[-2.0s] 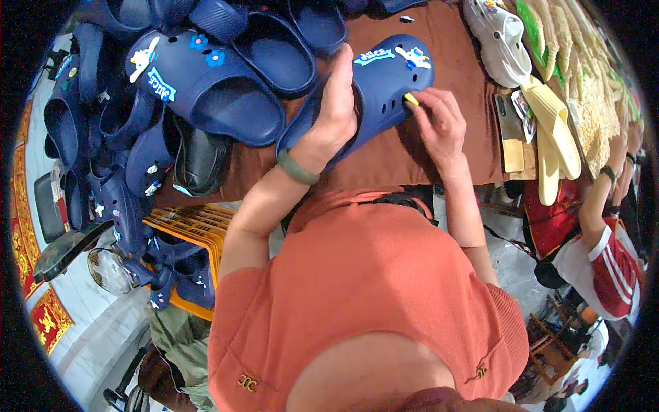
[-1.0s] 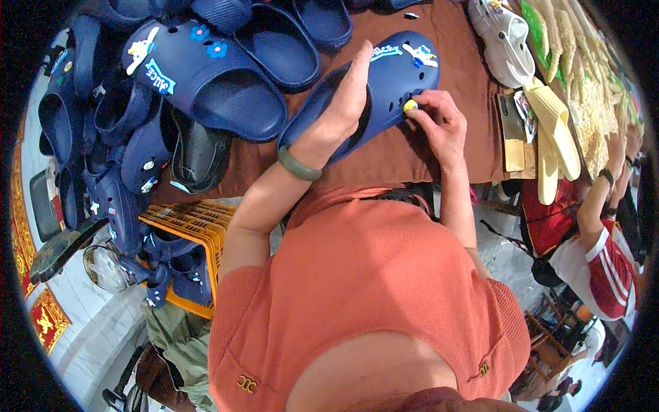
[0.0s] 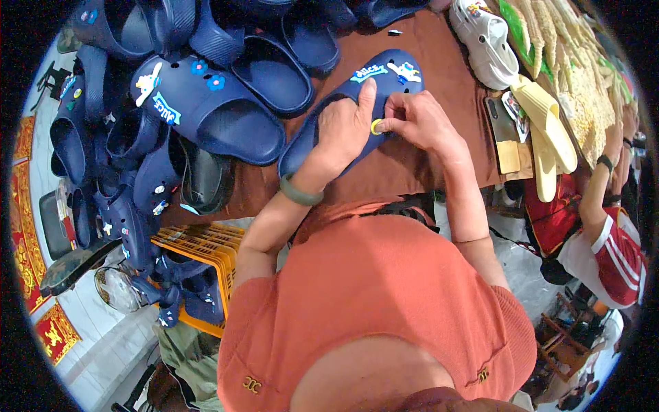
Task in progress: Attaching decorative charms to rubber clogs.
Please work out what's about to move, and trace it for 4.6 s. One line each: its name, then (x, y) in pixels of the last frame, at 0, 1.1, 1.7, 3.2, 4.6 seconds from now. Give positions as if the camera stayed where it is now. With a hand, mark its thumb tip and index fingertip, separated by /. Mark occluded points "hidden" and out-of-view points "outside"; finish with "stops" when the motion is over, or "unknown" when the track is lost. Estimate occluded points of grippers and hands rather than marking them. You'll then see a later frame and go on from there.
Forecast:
navy clog with Alice banner: (355, 105) (352, 103) (354, 104) (346, 109) (340, 110)
round yellow charm: (377, 127) (374, 120) (377, 122) (390, 119) (396, 113)
left hand: (368, 81)/(356, 122) (374, 132)/(375, 124) (375, 126)/(372, 114) (365, 110)/(360, 123) (364, 108)/(360, 120)
right hand: (380, 126)/(396, 119) (388, 117)/(389, 108) (384, 126)/(390, 114) (388, 128)/(393, 111) (407, 116)/(391, 108)

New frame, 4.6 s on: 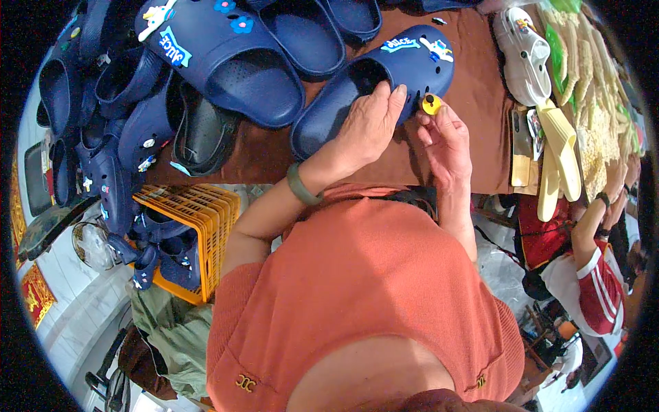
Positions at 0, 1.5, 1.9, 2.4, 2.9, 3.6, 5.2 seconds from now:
navy clog with Alice banner: (373, 84) (376, 83) (377, 82) (383, 80) stops
round yellow charm: (430, 103) (414, 96) (411, 92) (411, 99) stops
small white star charm: (439, 21) (439, 21) (439, 21) (439, 21) (447, 25) (458, 31) (424, 92)
left hand: (402, 89)/(391, 101) (413, 101)/(400, 87) (411, 98)/(396, 86) (414, 102)/(389, 97) (415, 100)/(399, 87) (412, 102)/(400, 93) (410, 102)/(401, 96)
right hand: (442, 108)/(426, 96) (420, 110)/(425, 96) (413, 109)/(419, 90) (457, 35)/(458, 26) (439, 26)/(441, 19) (460, 36)/(455, 26) (427, 100)/(431, 93)

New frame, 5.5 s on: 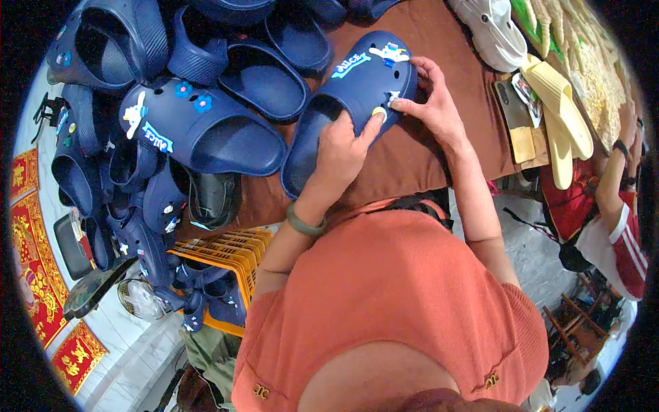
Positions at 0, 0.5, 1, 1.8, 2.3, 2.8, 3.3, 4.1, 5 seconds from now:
navy clog with Alice banner: (350, 103) (348, 103) (347, 104) (350, 104) (360, 105) (369, 106) (394, 93) hidden hidden
round yellow charm: (379, 113) (378, 111) (377, 112) (385, 112) (396, 118) (404, 122) (449, 106) hidden hidden
small white star charm: (393, 98) (387, 96) (385, 96) (396, 105) (405, 110) (414, 109) (453, 98) hidden hidden
left hand: (380, 117)/(371, 111) (380, 115)/(370, 113) (380, 117)/(369, 115) (386, 113)/(381, 96) (400, 124)/(378, 129) (396, 134)/(377, 127) (333, 167)/(324, 118) unknown
right hand: (391, 105)/(412, 59) (391, 99)/(395, 34) (390, 100)/(396, 39) (398, 96)/(406, 41) (418, 66)/(410, 44) (430, 61)/(416, 44) (474, 51)/(453, 38) (395, 70)/(397, 60) (394, 64)/(395, 58)

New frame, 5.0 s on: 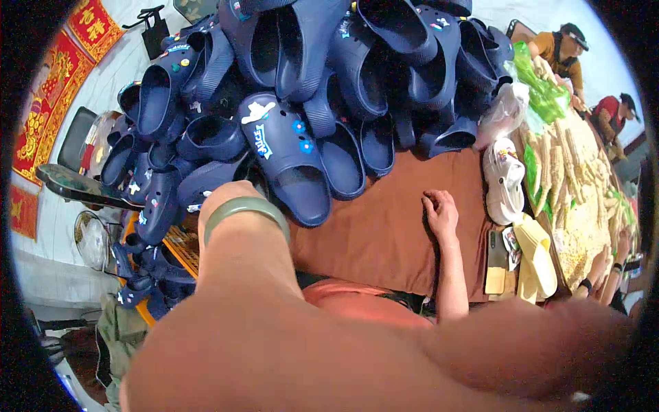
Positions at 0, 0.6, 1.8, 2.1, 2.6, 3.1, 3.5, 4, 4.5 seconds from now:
navy rubber clog: (396, 26) (396, 26) (401, 26) (434, 34) (397, 215) (393, 227) (389, 224) (394, 221) (399, 223)
white bunny charm: hidden hidden hidden hidden (453, 193) (446, 205) (448, 205) (458, 199) (456, 195)
small white heart charm: hidden hidden hidden hidden (421, 184) (419, 197) stops
round yellow charm: hidden hidden hidden outside (398, 187) (396, 196) stops
yellow ring charm: hidden hidden outside (471, 12) (427, 220) (419, 234) (419, 232) (416, 232) (422, 233)
pink and white charm: hidden hidden hidden (452, 26) (412, 227) (402, 238) (402, 236) (399, 238) (405, 238)
left hand: (354, 183)/(424, 156) outside/(531, 399) (415, 10)/(408, 0) (456, 66)/(456, 31) (402, 244)/(411, 221) (413, 201)/(420, 203) stops
right hand: (427, 197)/(429, 193) (430, 202)/(432, 198) (426, 199)/(429, 196) (426, 200)/(429, 198) (466, 196)/(452, 171) (420, 219)/(426, 188) (420, 208)/(426, 188) (437, 189)/(435, 184) (446, 189)/(450, 184)

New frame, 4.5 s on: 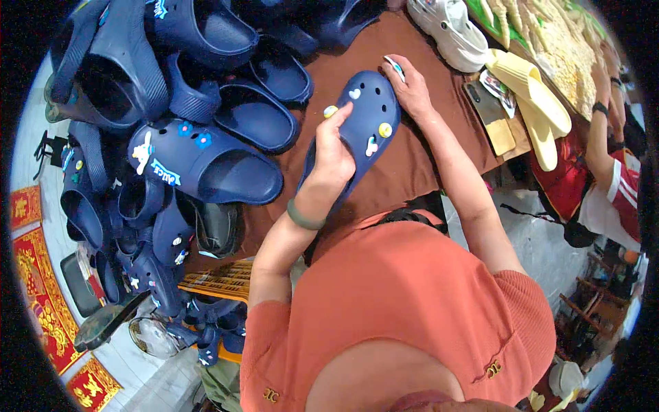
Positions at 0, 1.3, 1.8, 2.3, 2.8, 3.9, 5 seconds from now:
navy rubber clog: (355, 134) (352, 139) (357, 132) (354, 132) (347, 145) (356, 139) (351, 148)
white bunny charm: (395, 68) (370, 70) (370, 70) (367, 63) (381, 43) stops
small white heart charm: (354, 94) hidden (406, 59) hidden hidden hidden hidden
left hand: (349, 104)/(360, 98) (368, 132)/(373, 122) (369, 132)/(378, 122) (369, 132)/(377, 121) (370, 134)/(378, 118) (366, 136)/(370, 117) (367, 135)/(376, 117)
right hand: (384, 66)/(386, 58) (360, 87)/(364, 82) (401, 60)/(401, 56) (377, 75)/(367, 66) (350, 92)/(338, 80) (337, 112)/(339, 100) (345, 110)/(334, 109)

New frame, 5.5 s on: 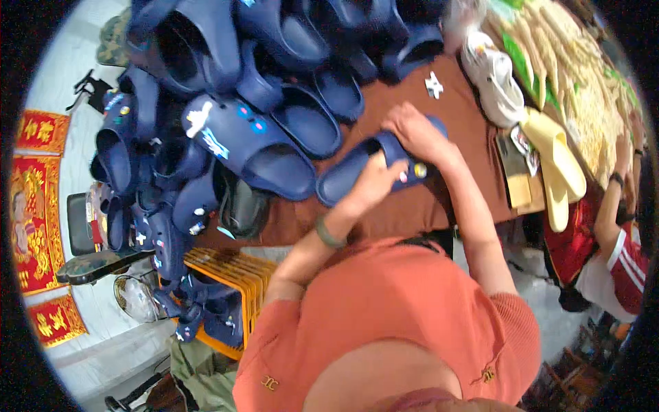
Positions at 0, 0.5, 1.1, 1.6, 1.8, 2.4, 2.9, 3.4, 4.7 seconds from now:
navy rubber clog: (379, 163) (384, 164) (374, 143) (372, 139) (372, 139) (373, 139) (369, 138) (370, 139) (375, 137)
yellow ring charm: (420, 170) (422, 174) (409, 137) (405, 130) (404, 128) (438, 115) (467, 105) (467, 105) hidden
pink and white charm: (403, 175) (406, 178) (396, 146) (392, 143) (393, 142) (394, 143) (393, 141) hidden hidden
left hand: (405, 164)/(407, 155) (408, 167)/(412, 161) (392, 127)/(396, 122) (387, 126)/(390, 120) (389, 128)/(391, 119) (389, 126)/(394, 121) (379, 119)/(393, 123) (376, 123)/(388, 129) (390, 130)/(394, 125)
right hand: (387, 129)/(389, 128) (426, 90)/(423, 92) (406, 163)/(392, 108) (396, 131)/(389, 102) (401, 125)/(393, 101) (420, 92)/(425, 87) (386, 165)/(375, 109) (383, 136)/(375, 111) (453, 95)/(460, 90)

